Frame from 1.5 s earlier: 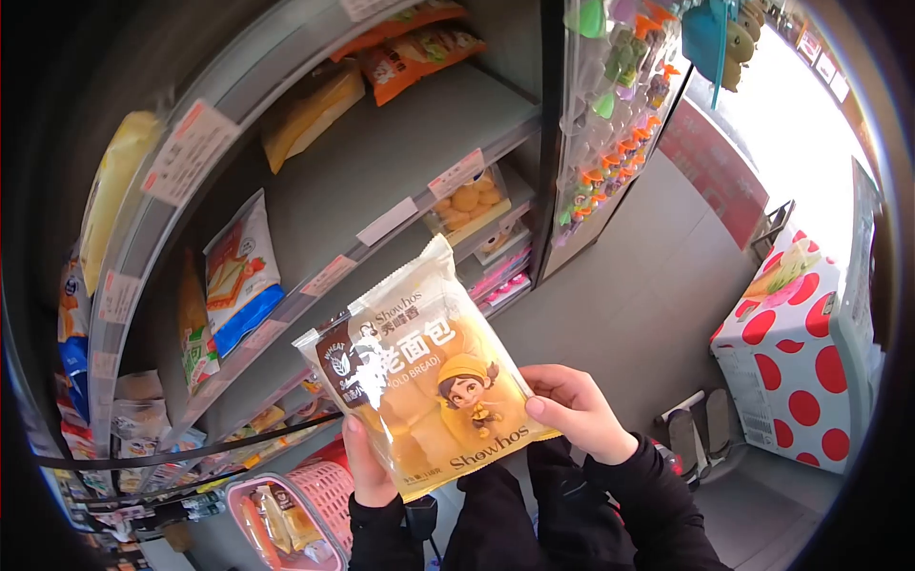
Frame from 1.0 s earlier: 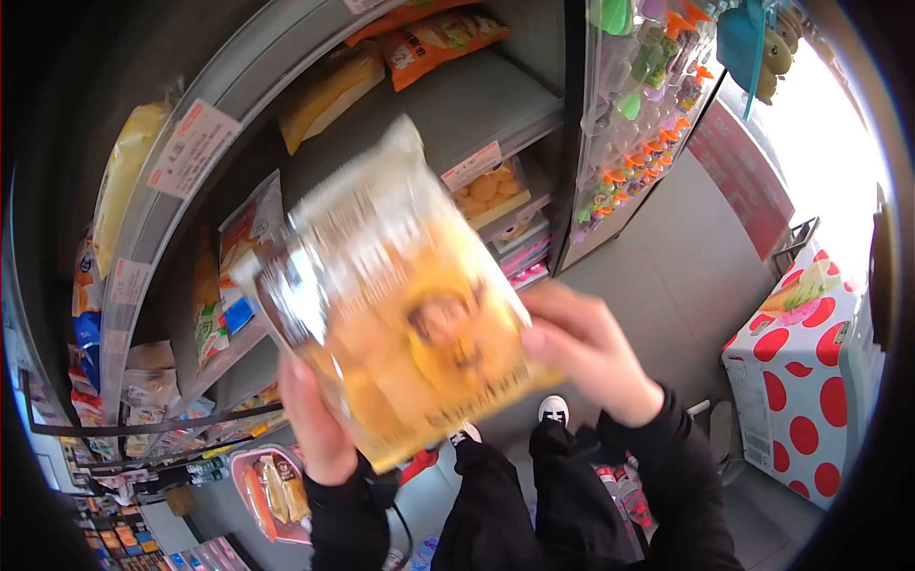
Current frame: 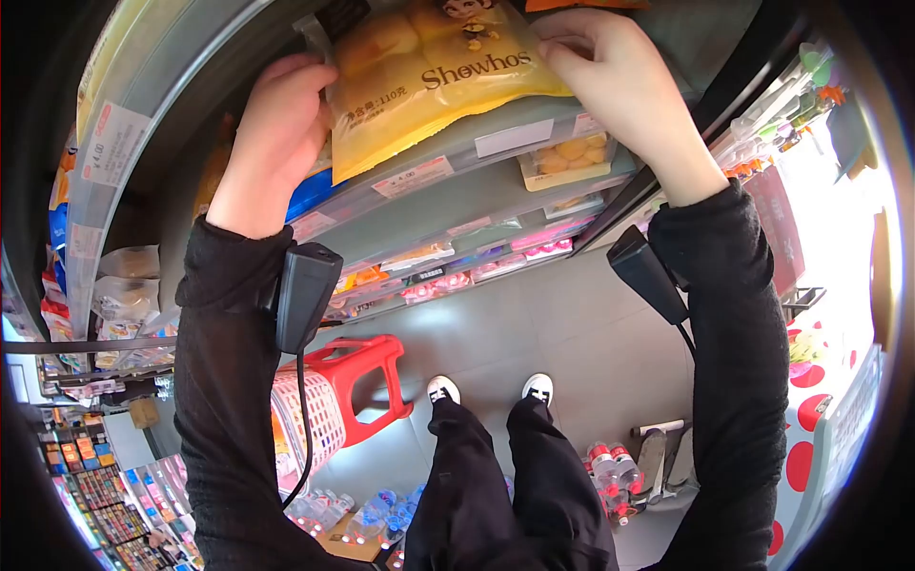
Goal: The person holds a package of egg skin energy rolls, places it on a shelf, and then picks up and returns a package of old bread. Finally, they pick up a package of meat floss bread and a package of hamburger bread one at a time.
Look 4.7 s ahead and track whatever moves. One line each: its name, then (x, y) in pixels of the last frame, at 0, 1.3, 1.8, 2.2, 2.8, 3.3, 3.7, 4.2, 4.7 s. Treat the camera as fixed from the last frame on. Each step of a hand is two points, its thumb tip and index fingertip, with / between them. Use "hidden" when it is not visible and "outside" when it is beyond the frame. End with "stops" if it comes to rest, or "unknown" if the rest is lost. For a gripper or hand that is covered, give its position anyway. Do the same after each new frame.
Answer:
yellow Showhos old bread package: (429, 69) (467, 82) stops
left hand: (323, 67)/(334, 55) (419, 434)/(426, 426) (411, 428)/(417, 422) (426, 431)/(433, 425) (401, 436)/(407, 426) (371, 441)/(375, 433) (278, 450)/(281, 443) (224, 450)/(222, 443) (268, 430)/(259, 418)
right hand: (550, 47)/(540, 29) (473, 427)/(466, 411) (451, 415)/(447, 404) (462, 413)/(458, 404) (433, 416)/(430, 408) (402, 419)/(398, 411) (309, 425)/(305, 417) (236, 410)/(230, 398) (246, 401)/(243, 400)

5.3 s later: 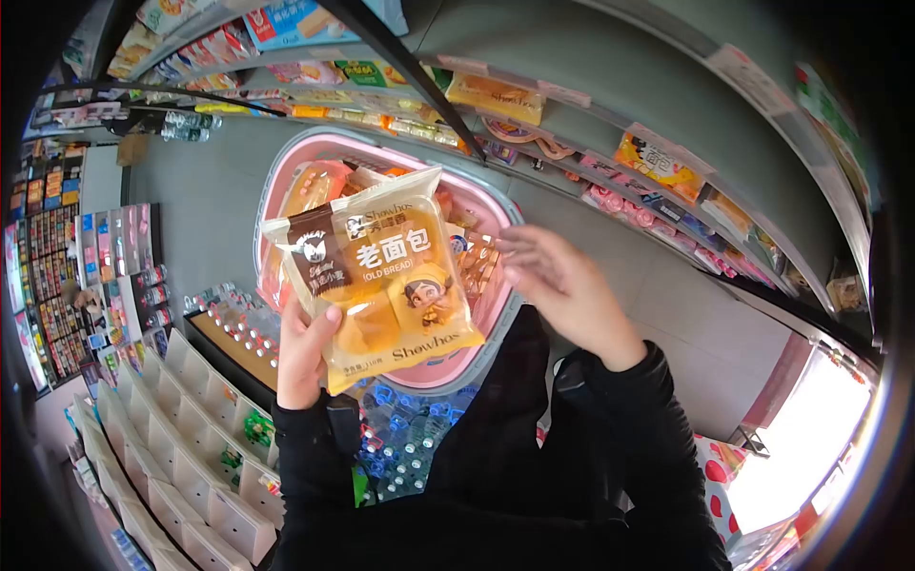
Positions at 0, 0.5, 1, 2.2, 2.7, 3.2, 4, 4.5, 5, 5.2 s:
yellow Showhos old bread package: (379, 278) (682, 366) (777, 394) (858, 398) hidden hidden hidden hidden hidden hidden
left hand: (342, 307)/(335, 270) (680, 404)/(669, 344) (784, 420)/(777, 379) unknown
right hand: (510, 275)/(509, 235) (731, 426)/(717, 398) (788, 457)/(789, 426) unknown

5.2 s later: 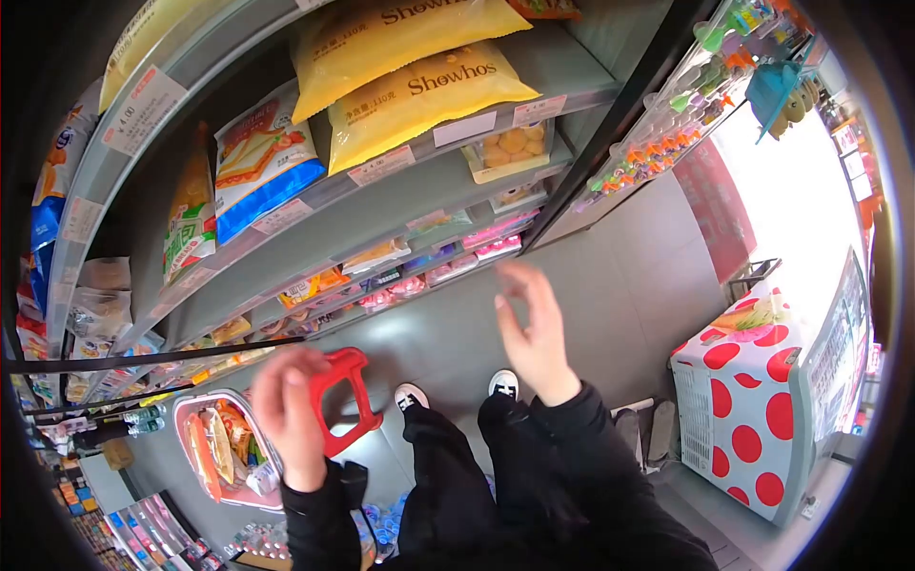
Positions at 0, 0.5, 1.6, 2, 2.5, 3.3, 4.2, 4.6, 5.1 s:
pink meat floss bread package: (203, 454) (203, 454) (203, 454) (202, 451) (200, 450) (223, 429) (286, 398) (292, 408) (294, 419)
left hand: (296, 370)/(300, 352) (400, 414)/(403, 405) (199, 483)/(197, 478) (193, 464)/(188, 461) (188, 467)/(189, 462) (202, 448)/(207, 430) (230, 464)/(246, 405) (214, 445)/(225, 410) (231, 449)/(236, 427)
right hand: (504, 303)/(505, 270) (442, 412)/(435, 401) (212, 467)/(206, 458) (190, 452)/(194, 444) (186, 453)/(190, 443) (237, 423)/(248, 400) (332, 418)/(329, 374) (329, 421)/(330, 372) (320, 417)/(326, 382)

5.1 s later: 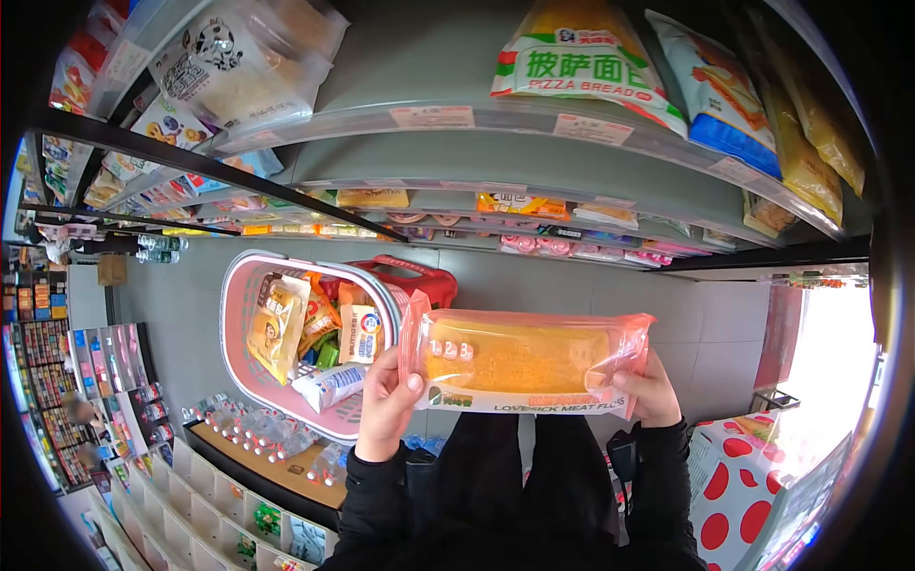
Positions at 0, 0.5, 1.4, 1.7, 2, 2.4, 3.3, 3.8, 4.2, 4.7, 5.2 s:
pink meat floss bread package: (522, 360) (476, 356) (467, 365) (476, 365) (480, 360) (484, 357) (492, 354) (483, 342) (463, 336) (464, 348) (468, 372)
left hand: (419, 381)/(421, 345) (389, 381)/(393, 354) (375, 386)/(378, 355) (380, 384)/(384, 354) (392, 377)/(395, 350) (403, 378)/(403, 347) (403, 371)/(404, 346) (405, 361)/(406, 341) (392, 355)/(392, 336) (386, 365)/(389, 342) (369, 385)/(375, 361)
right hand: (616, 377)/(607, 334) (581, 365)/(577, 323) (590, 355)/(581, 326) (590, 354)/(578, 329) (593, 345)/(579, 334) (600, 343)/(582, 335) (600, 345)/(584, 339) (585, 337)/(573, 333) (564, 328)/(550, 321) (574, 344)/(561, 327) (589, 384)/(577, 368)

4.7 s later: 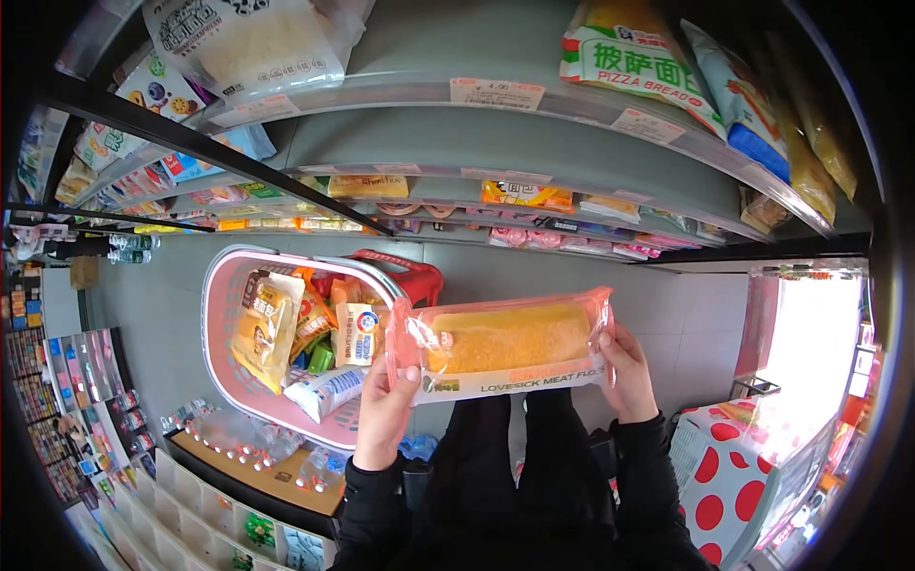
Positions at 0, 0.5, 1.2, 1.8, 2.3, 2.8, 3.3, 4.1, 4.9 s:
pink meat floss bread package: (500, 347) (520, 371) (625, 364) (685, 346) (692, 353) (774, 387) (756, 387) (757, 382) (770, 329)
left hand: (411, 371)/(409, 344) (400, 396)/(403, 367) (480, 375)/(485, 339) (558, 376)/(559, 338) (554, 384)/(543, 336) (648, 510)/(620, 367) (607, 487)/(596, 381) (676, 515)/(658, 406) (711, 355)/(688, 296)
right hand: (608, 337)/(592, 321) (642, 375)/(624, 360) (727, 375)/(704, 361) (764, 338)/(735, 333) (777, 347)/(754, 333) (835, 358)/(818, 322) (822, 363)/(802, 326) (808, 354)/(791, 310) (810, 337)/(787, 321)

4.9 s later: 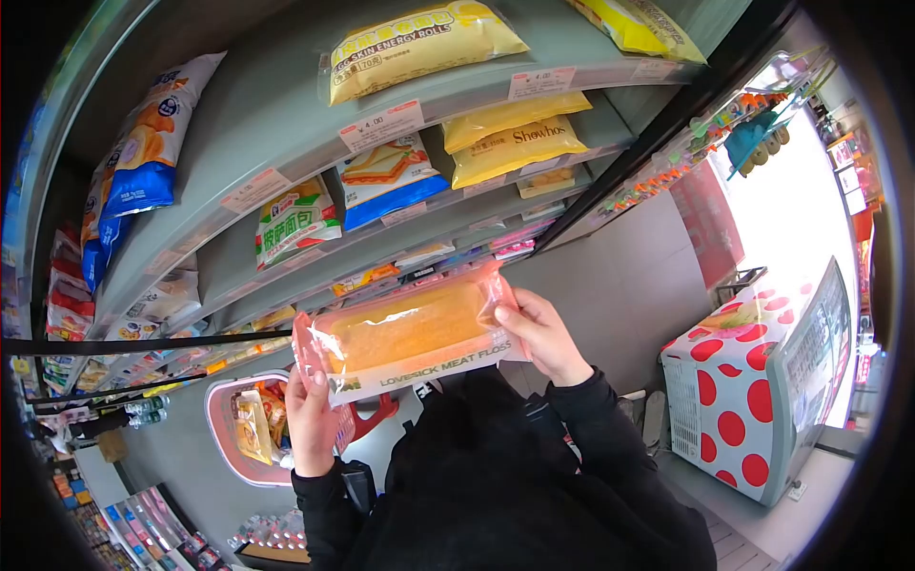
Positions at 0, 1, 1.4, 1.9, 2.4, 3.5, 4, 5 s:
pink meat floss bread package: (409, 335) (465, 302) (442, 311) (373, 345) (315, 372) (348, 389) (391, 366) (396, 353)
left hand: (316, 378)/(313, 351) (372, 335)/(371, 312) (347, 347)/(347, 326) (293, 384)/(292, 353) (260, 402)/(265, 380) (305, 407)/(310, 395) (350, 385)/(353, 378) (361, 379)/(358, 369)
right hand: (500, 310)/(484, 303) (560, 286)/(542, 281) (538, 290)/(525, 290) (487, 312)/(473, 295) (404, 338)/(398, 324) (413, 372)/(413, 366) (448, 345)/(448, 334) (444, 339)/(447, 326)

